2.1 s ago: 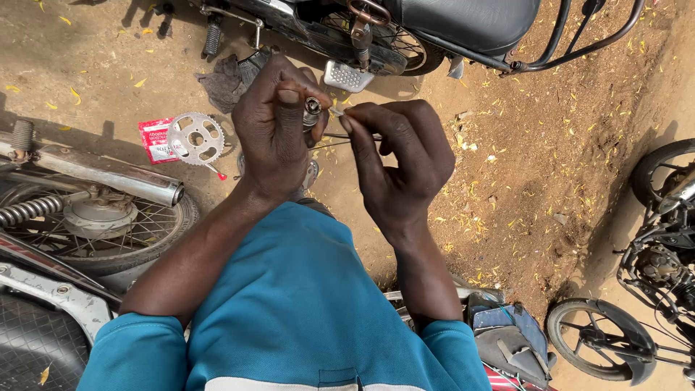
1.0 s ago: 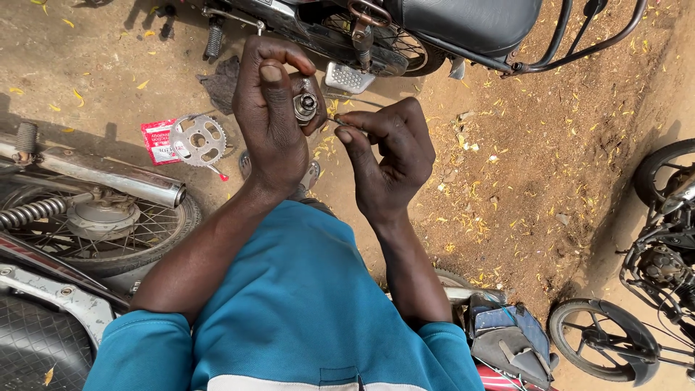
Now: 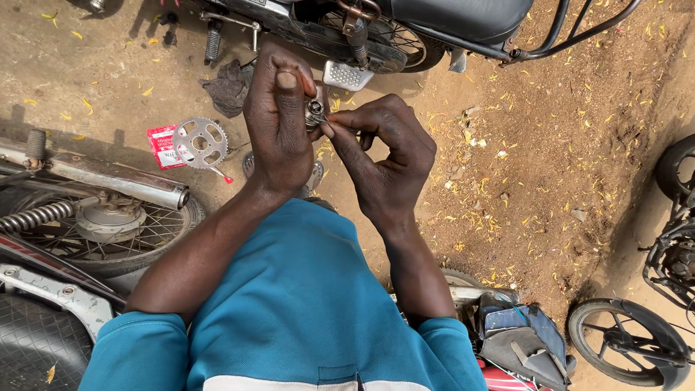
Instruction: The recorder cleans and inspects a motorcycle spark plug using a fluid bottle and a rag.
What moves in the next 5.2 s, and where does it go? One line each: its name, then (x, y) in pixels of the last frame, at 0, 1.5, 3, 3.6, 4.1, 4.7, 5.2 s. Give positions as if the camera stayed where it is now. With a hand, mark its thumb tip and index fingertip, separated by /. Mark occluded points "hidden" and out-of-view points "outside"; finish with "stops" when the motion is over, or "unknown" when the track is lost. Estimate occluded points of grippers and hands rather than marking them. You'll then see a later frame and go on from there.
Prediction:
metal spark plug: (314, 112) (327, 97) (315, 196) (379, 283) (350, 311) (307, 380) outside
thin steel wire cable: (326, 123) (337, 131) (330, 194) (279, 332) (381, 299) outside outside
left hand: (288, 77)/(306, 92) (303, 55)/(323, 90) (246, 156)/(293, 141) (358, 286)/(355, 274) (313, 317)/(324, 300) outside/(294, 373) outside
right hand: (323, 129)/(336, 117) (338, 125)/(347, 113) (326, 203)/(331, 184) (371, 281)/(392, 261) (383, 281)/(377, 277) outside outside

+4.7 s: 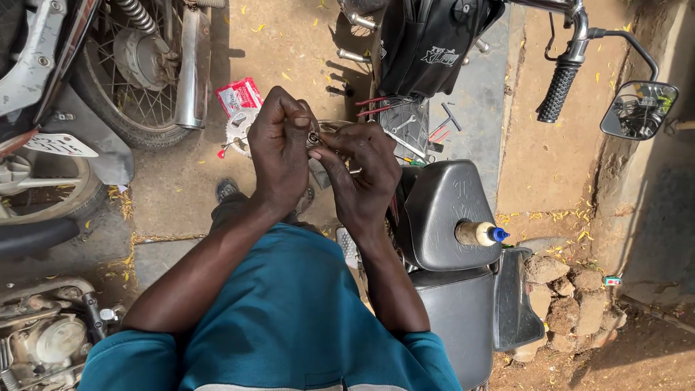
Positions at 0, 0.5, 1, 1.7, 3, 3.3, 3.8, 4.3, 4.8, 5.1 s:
metal spark plug: (313, 138) (212, 93) (173, 80) (192, 82) (204, 102) (194, 101) (208, 101) (200, 97) (192, 92) (189, 89)
thin steel wire cable: (331, 126) (237, 118) (216, 94) (206, 95) (236, 106) (246, 115) (244, 107) (219, 83) (218, 120) (219, 101)
left hand: (304, 109)/(302, 131) (193, 70)/(198, 77) (154, 64)/(162, 76) (166, 61)/(189, 75) (184, 67)/(193, 92) (169, 74)/(183, 98) (182, 65)/(199, 89) (180, 72)/(194, 90) (163, 61)/(181, 83) (158, 58)/(179, 82)
right hand: (312, 153)/(325, 135) (250, 106)/(253, 97) (178, 88)/(188, 82) (207, 83)/(215, 76) (201, 118)/(210, 90) (201, 116)/(215, 104) (215, 98)/(217, 87) (201, 113)/(210, 103) (225, 102)/(226, 91) (231, 102)/(224, 87)

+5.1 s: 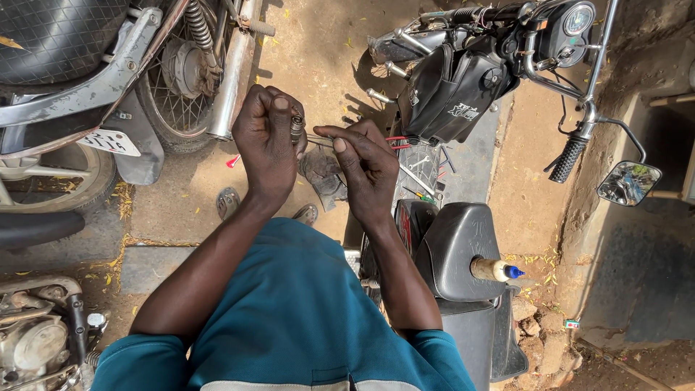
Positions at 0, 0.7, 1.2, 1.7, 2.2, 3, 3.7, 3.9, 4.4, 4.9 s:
metal spark plug: (296, 126) (310, 143) (311, 127) (300, 131) (297, 149) hidden hidden hidden hidden (122, 216)
thin steel wire cable: (320, 140) (330, 152) (331, 157) (318, 167) (308, 165) (309, 129) (302, 92) (290, 111) (237, 165) (132, 169)
left hand: (280, 98)/(285, 118) (303, 111)/(303, 134) (303, 114)/(300, 128) (287, 124)/(304, 119) (283, 142)/(290, 140) (242, 135)/(239, 135) (193, 120)/(191, 124) (192, 123)/(194, 125) (171, 145)/(175, 135) (53, 208)/(113, 182)
right hand: (333, 142)/(326, 128) (343, 141)/(348, 134) (346, 130)/(349, 126) (325, 151)/(331, 144) (318, 148)/(322, 142) (311, 104)/(313, 100) (298, 57)/(298, 51) (283, 90)/(285, 80) (236, 145)/(234, 138) (141, 193)/(131, 179)

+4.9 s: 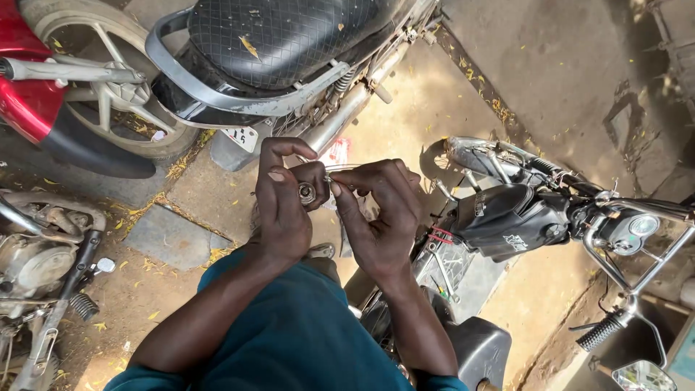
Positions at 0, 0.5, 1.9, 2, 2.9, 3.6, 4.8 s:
metal spark plug: (307, 192) (327, 192) (372, 236) (377, 254) (377, 260) (431, 240) (472, 234)
thin steel wire cable: (345, 166) (369, 176) (394, 215) (389, 217) (399, 233) (455, 219) (495, 251)
left hand: (275, 165)/(307, 161) (307, 160)/(329, 153) (375, 235)/(373, 224) (386, 257)/(374, 240) (381, 272)/(384, 252) (432, 254)/(439, 236) (471, 242)/(475, 226)
right hand: (337, 185)/(342, 173) (342, 193)/(345, 183) (362, 254)/(383, 239) (368, 262)/(388, 252) (394, 272)/(405, 271) (458, 250)/(462, 246) (492, 245)/(497, 243)

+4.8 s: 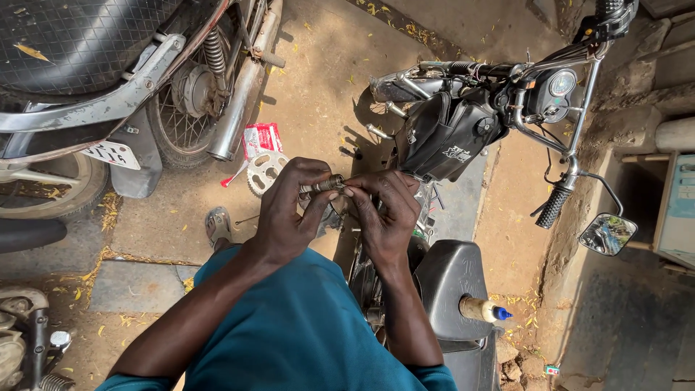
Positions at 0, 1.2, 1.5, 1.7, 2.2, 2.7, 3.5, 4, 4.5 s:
metal spark plug: (325, 185) (324, 197) (323, 195) (308, 178) (307, 176) (316, 197) (319, 182) (313, 179) (320, 189)
thin steel wire cable: (350, 193) (343, 203) (343, 173) (348, 171) (330, 188) (344, 197) (343, 188) (342, 181) (354, 167)
left hand: (330, 193)/(322, 176) (329, 206)/(324, 189) (327, 207)/(320, 186) (317, 195)/(310, 180) (299, 181)/(320, 171) (313, 204)/(311, 197) (305, 177)/(311, 175) (300, 179)/(309, 177) (304, 185)/(320, 185)
right hand: (344, 188)/(349, 184) (343, 199)/(340, 182) (342, 193)/(342, 184) (337, 198)/(338, 187) (336, 191)/(339, 181) (349, 169)/(351, 166) (327, 187)/(336, 184) (345, 190)/(355, 192) (322, 201)/(335, 199)

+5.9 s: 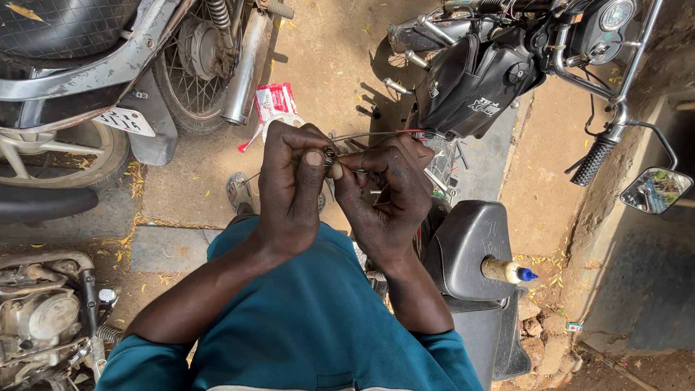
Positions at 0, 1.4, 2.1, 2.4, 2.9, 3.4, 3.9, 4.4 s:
metal spark plug: (328, 156) (326, 156) (321, 145) (317, 147) (318, 156) (312, 140) (323, 148) (326, 155)
thin steel wire cable: (367, 135) (355, 148) (360, 140) (360, 143) (360, 141) (358, 129) (386, 105) (394, 100)
left hand: (316, 154)/(323, 147) (310, 151)/(331, 148) (310, 149)/(328, 141) (301, 143)/(326, 136) (305, 154)/(311, 149) (293, 144)/(303, 137) (304, 150)/(310, 142) (313, 157)/(314, 146)
right hand: (330, 165)/(345, 162) (332, 164)/(343, 163) (360, 158)/(367, 158) (338, 165)/(351, 164) (324, 165)/(337, 164) (355, 155)/(367, 156) (327, 174)/(345, 174) (323, 175)/(337, 180)

